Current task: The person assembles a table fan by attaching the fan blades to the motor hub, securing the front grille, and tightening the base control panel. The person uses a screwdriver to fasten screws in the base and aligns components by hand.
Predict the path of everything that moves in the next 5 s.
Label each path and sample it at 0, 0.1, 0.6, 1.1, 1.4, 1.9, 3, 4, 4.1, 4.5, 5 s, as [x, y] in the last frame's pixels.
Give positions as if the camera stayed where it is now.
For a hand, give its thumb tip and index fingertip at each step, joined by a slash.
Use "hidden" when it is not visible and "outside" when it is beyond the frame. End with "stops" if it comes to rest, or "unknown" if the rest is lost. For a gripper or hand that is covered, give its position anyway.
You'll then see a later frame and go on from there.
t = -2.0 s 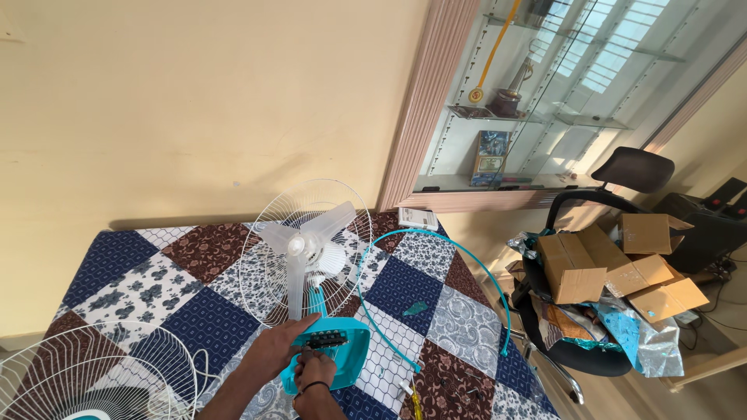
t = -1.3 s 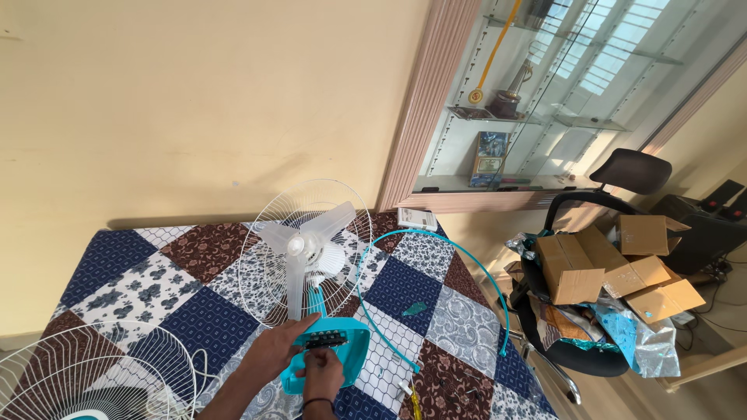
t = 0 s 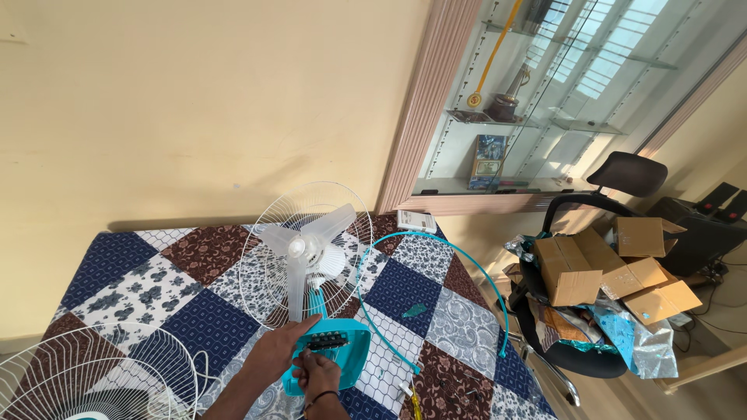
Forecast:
yellow-handled screwdriver: [414, 404] [414, 404] [414, 404] [414, 404] [414, 404] [414, 404] [414, 404] [417, 396] [420, 397] [427, 396] [404, 367]
left hand: [297, 348]/[318, 313] [294, 343]/[317, 314] [293, 345]/[318, 316] [297, 366]/[317, 313] [290, 342]/[314, 313] [296, 345]/[314, 314] [305, 341]/[317, 316] [390, 399]/[398, 381] [388, 400]/[397, 385] [380, 393]/[389, 374] [352, 372]/[358, 358]
right hand: [307, 351]/[300, 355] [308, 356]/[304, 360] [307, 352]/[309, 350] [306, 346]/[298, 355] [309, 359]/[308, 360] [303, 353]/[303, 355] [437, 392]/[432, 391] [399, 412]/[414, 395] [402, 408]/[417, 395] [413, 403]/[421, 395] [403, 379]/[401, 370]

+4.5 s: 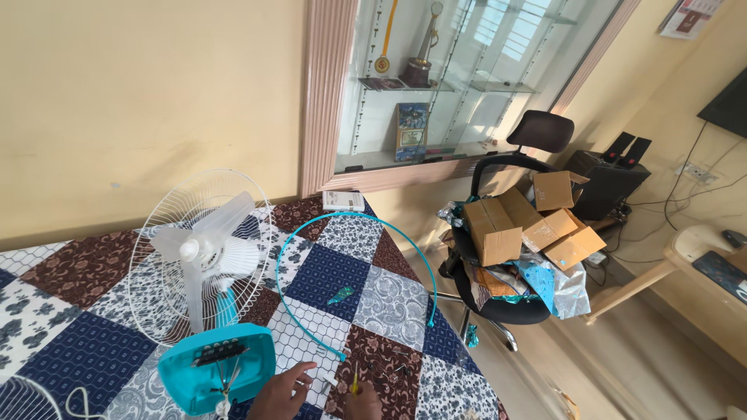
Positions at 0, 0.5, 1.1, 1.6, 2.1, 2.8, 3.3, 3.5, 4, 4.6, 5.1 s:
yellow-handled screwdriver: [355, 381] [325, 358] [274, 393] [273, 374] [265, 373] [263, 363] [262, 363] [261, 364] [263, 362] [263, 364] [274, 368]
left hand: [304, 388]/[314, 366] [259, 377]/[266, 360] [226, 339]/[228, 302] [241, 355]/[249, 308] [248, 356]/[246, 325] [250, 356]/[249, 326] [251, 355]/[245, 327] [250, 354]/[245, 327] [250, 354]/[245, 327] [250, 351]/[242, 328] [249, 354]/[247, 320]
right hand: [347, 389]/[355, 380] [330, 369]/[328, 360] [280, 393]/[286, 382] [280, 378]/[283, 368] [271, 379]/[271, 359] [273, 377]/[272, 355] [274, 377]/[273, 357] [273, 378]/[273, 356] [272, 377]/[272, 355] [269, 373]/[271, 355] [281, 371]/[272, 362]

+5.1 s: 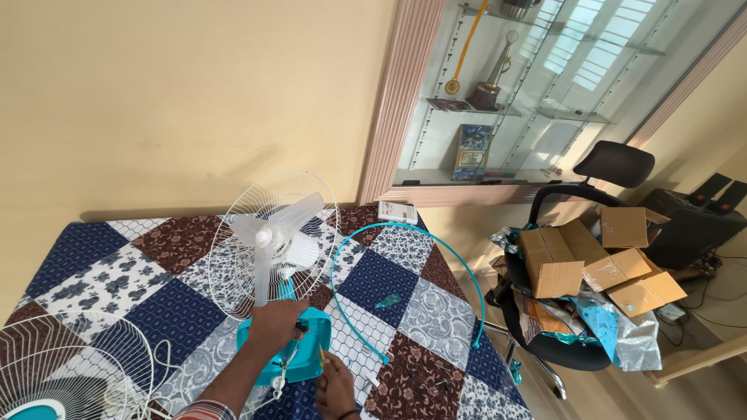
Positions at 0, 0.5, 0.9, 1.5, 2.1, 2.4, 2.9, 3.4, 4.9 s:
left hand: [302, 337]/[303, 306] [300, 337]/[300, 310] [300, 338]/[299, 312] [300, 338]/[300, 311] [300, 338]/[300, 310] [299, 337]/[300, 309] [296, 337]/[304, 301] [291, 340]/[282, 289] [299, 336]/[282, 304]
right hand: [327, 360]/[318, 350] [318, 373]/[318, 344] [320, 367]/[320, 343] [319, 367]/[320, 343] [322, 372]/[320, 343] [319, 356]/[314, 348] [325, 355]/[328, 342] stops

